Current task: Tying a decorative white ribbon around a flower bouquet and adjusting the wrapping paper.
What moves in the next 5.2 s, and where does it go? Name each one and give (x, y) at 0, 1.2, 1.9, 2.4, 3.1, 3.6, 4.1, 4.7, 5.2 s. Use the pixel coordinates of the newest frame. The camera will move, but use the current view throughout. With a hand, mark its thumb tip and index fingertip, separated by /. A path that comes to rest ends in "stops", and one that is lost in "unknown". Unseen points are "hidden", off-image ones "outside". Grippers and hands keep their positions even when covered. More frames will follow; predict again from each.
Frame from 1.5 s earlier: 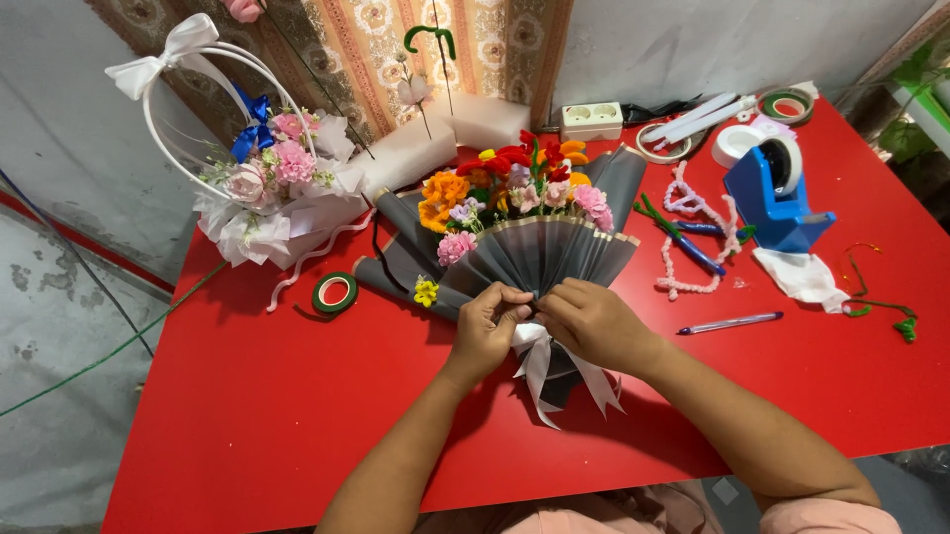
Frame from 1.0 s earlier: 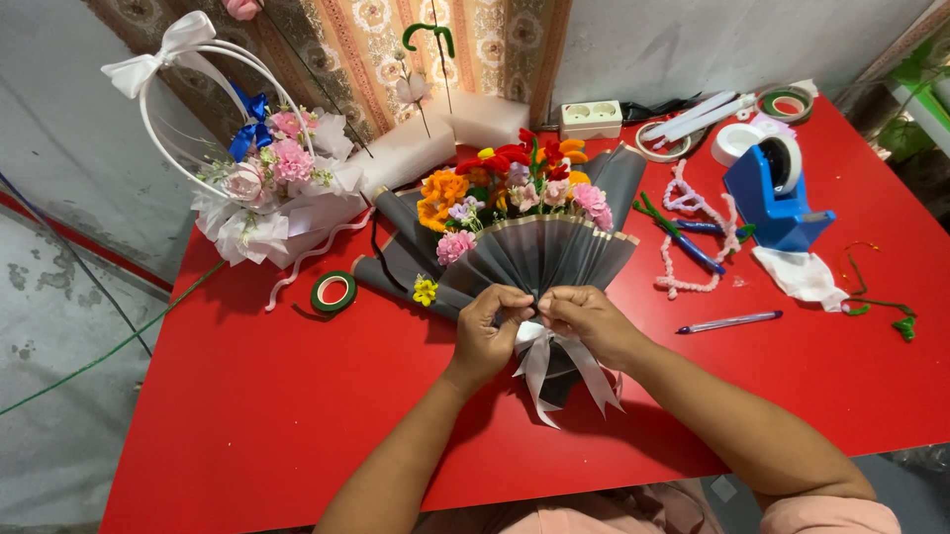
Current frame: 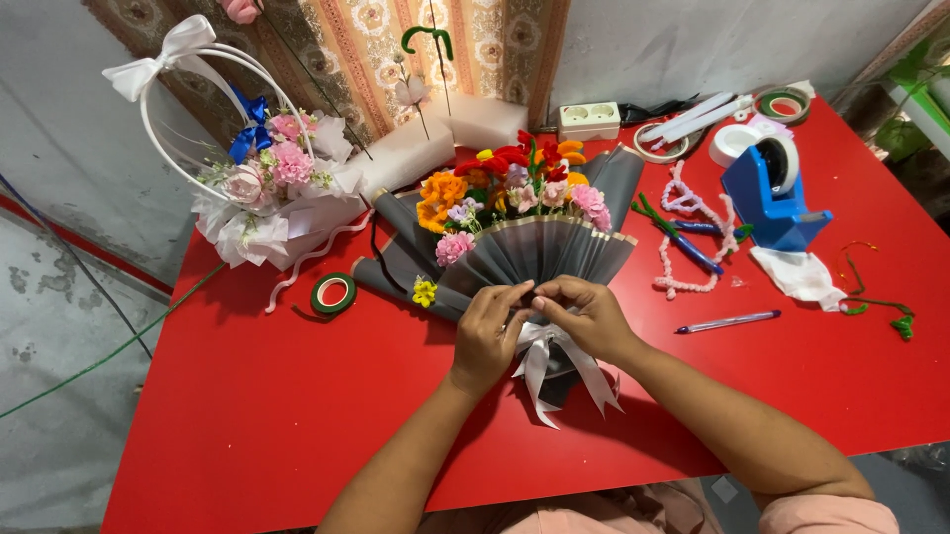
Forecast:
left hand: (532, 305)/(532, 285) (521, 296)/(523, 293) (527, 306)/(525, 303) (526, 296)/(526, 288) (536, 305)/(529, 298) (525, 305)/(519, 298) (526, 305)/(528, 295) (531, 313)/(527, 304) (540, 319)/(530, 311)
right hand: (531, 302)/(528, 301) (540, 297)/(534, 289) (540, 303)/(529, 300) (541, 298)/(533, 290) (541, 294)/(543, 292) (541, 308)/(535, 302) (538, 306)/(532, 305) (534, 311)/(534, 315) (530, 312)/(536, 323)

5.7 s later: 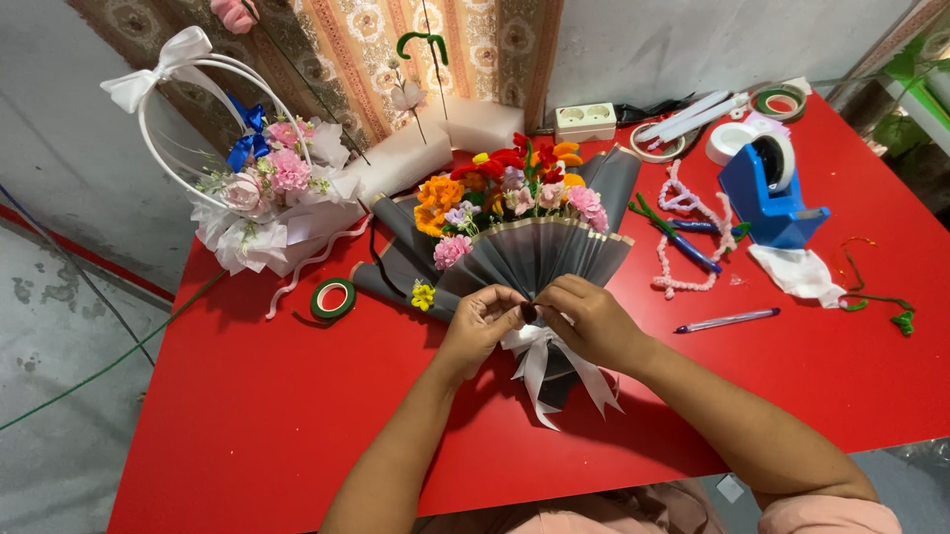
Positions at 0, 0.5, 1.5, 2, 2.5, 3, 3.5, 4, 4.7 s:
left hand: (529, 308)/(529, 301) (521, 298)/(519, 298) (519, 296)/(520, 299) (520, 303)/(532, 290) (533, 306)/(537, 290) (533, 302)/(535, 283) (530, 308)/(529, 290) (532, 310)/(526, 298) (529, 317)/(537, 312)
right hand: (538, 306)/(542, 314) (539, 290)/(534, 296) (536, 303)/(531, 302) (543, 310)/(526, 307) (539, 309)/(537, 300) (538, 306)/(533, 306) (534, 309)/(536, 305) (536, 310)/(531, 308) (537, 304)/(537, 299)

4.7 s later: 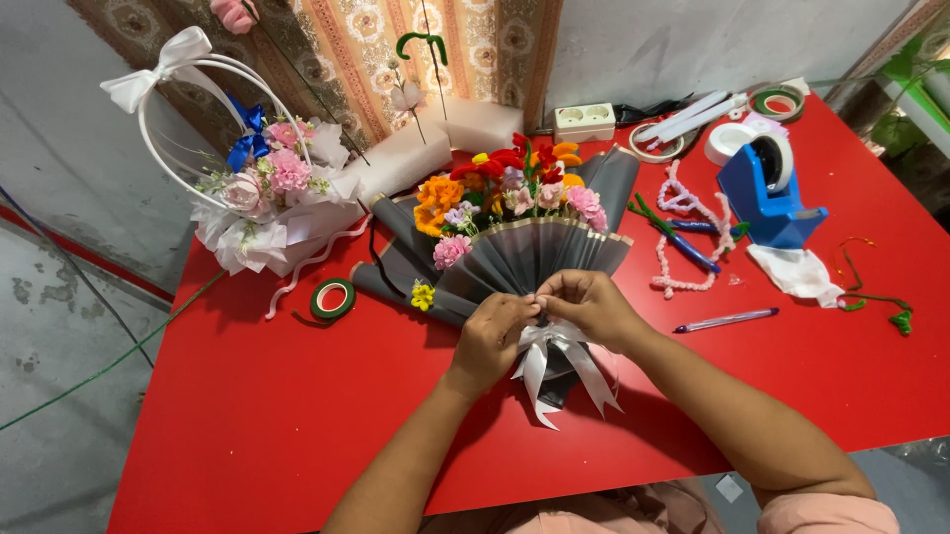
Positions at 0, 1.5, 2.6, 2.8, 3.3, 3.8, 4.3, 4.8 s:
small dark brown pipe cleaner piece: (536, 307) (529, 297) (522, 292) (527, 297) stops
left hand: (530, 316)/(537, 311) (516, 305)/(522, 304) (530, 308)/(523, 276) (522, 298)/(529, 288) (536, 308)/(529, 306) (535, 313)/(529, 312) (531, 308)/(530, 286) (528, 306)/(527, 291)

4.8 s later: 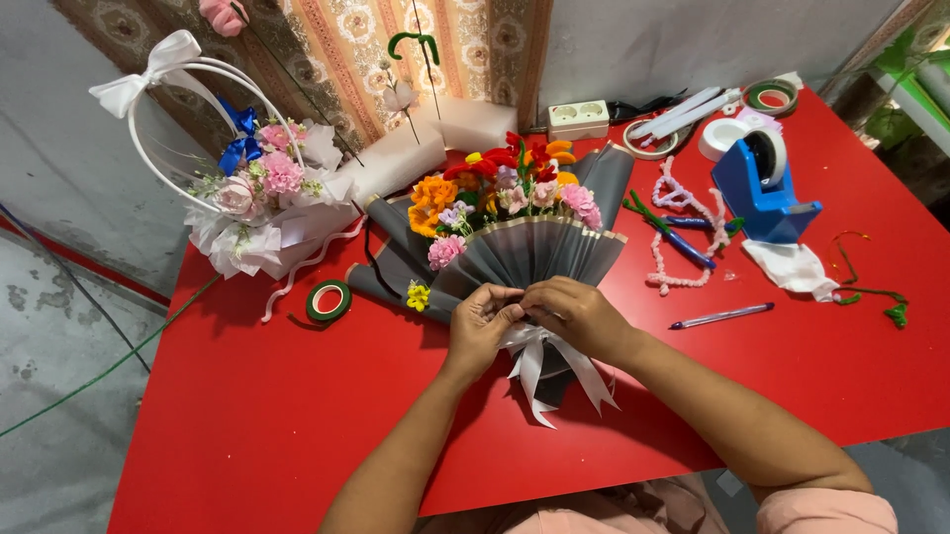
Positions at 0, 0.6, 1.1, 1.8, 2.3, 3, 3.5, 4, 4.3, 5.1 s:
left hand: (521, 304)/(521, 290) (527, 304)/(532, 284) (529, 312)/(532, 300) (527, 314)/(518, 309) (521, 300)/(522, 279) (519, 303)/(515, 294) (516, 302)/(510, 302) (523, 306)/(515, 301) (524, 305)/(523, 286) (511, 294)/(510, 290)
right hand: (526, 306)/(521, 306) (534, 298)/(520, 305) (532, 303)/(531, 304) (530, 307)/(530, 304) (531, 289)/(523, 280) (528, 301)/(526, 298) (525, 301)/(526, 299) (525, 299)/(525, 298) (526, 297)/(523, 292) (532, 282)/(528, 281)

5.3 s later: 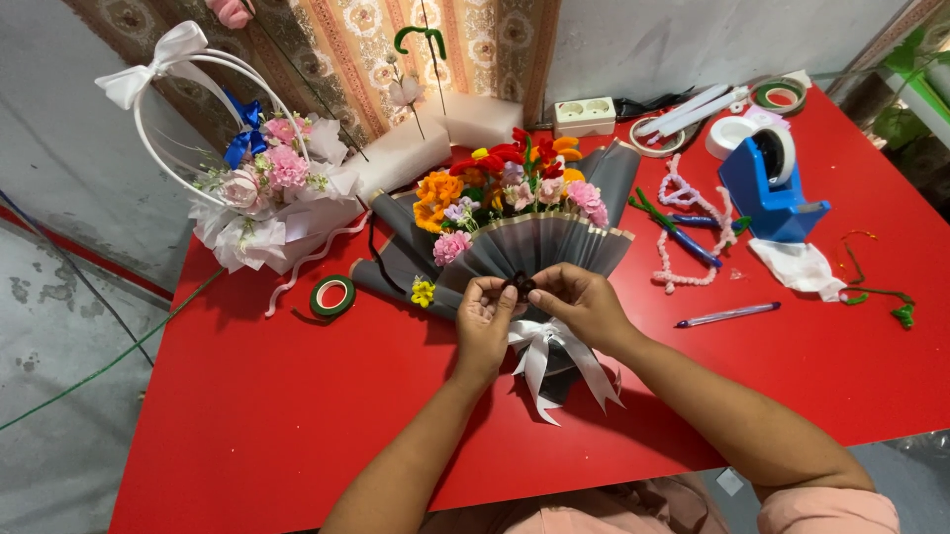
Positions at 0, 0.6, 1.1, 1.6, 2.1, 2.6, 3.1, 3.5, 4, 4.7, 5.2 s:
small dark brown pipe cleaner piece: (521, 283) (531, 293) (526, 299) (528, 301) (525, 298) (523, 288) (533, 292) (518, 288) (523, 297) stops
left hand: (510, 287)/(506, 285) (526, 301)/(523, 287) (532, 301)/(528, 300) (531, 304)/(529, 299) (524, 299)/(523, 296) (527, 294)/(521, 282) (528, 304)/(528, 290) (518, 292)/(519, 285) (526, 301)/(530, 300) stops
right hand: (527, 297)/(529, 282) (543, 296)/(544, 306) (532, 296)/(536, 298) (531, 293)/(534, 299) (529, 296)/(531, 301) (533, 292)/(535, 293) (538, 293)/(543, 304) (541, 282)/(534, 282) (532, 299)/(527, 288) (529, 305)/(533, 307) (532, 301)/(524, 295)

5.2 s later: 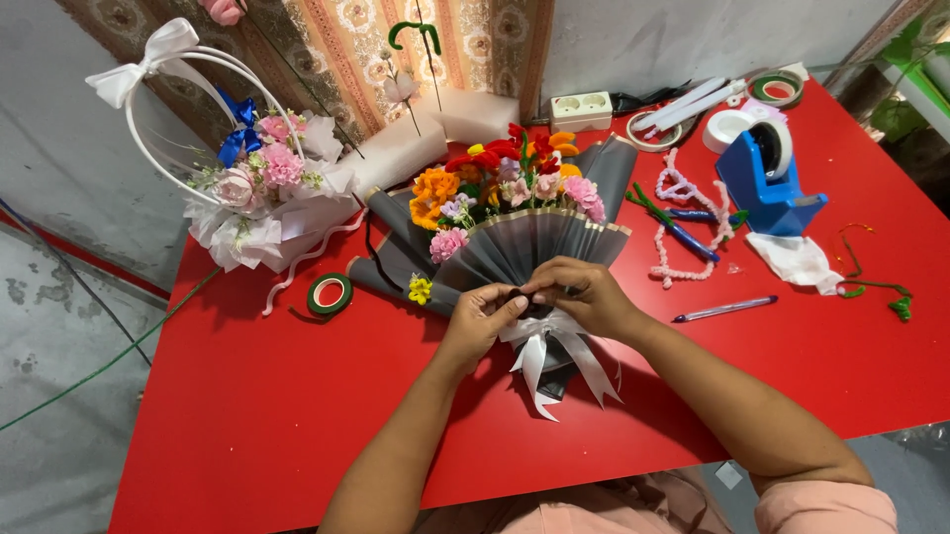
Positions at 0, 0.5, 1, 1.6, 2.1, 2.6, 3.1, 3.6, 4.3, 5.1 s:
right hand: (530, 298)/(522, 292) (528, 302)/(529, 301) (531, 289)/(522, 279) (526, 299)/(524, 291) (527, 300)/(530, 295) (532, 298)/(525, 291) (528, 306)/(531, 304) (530, 288)/(521, 274) (529, 297)/(525, 289) (542, 271)/(529, 272)

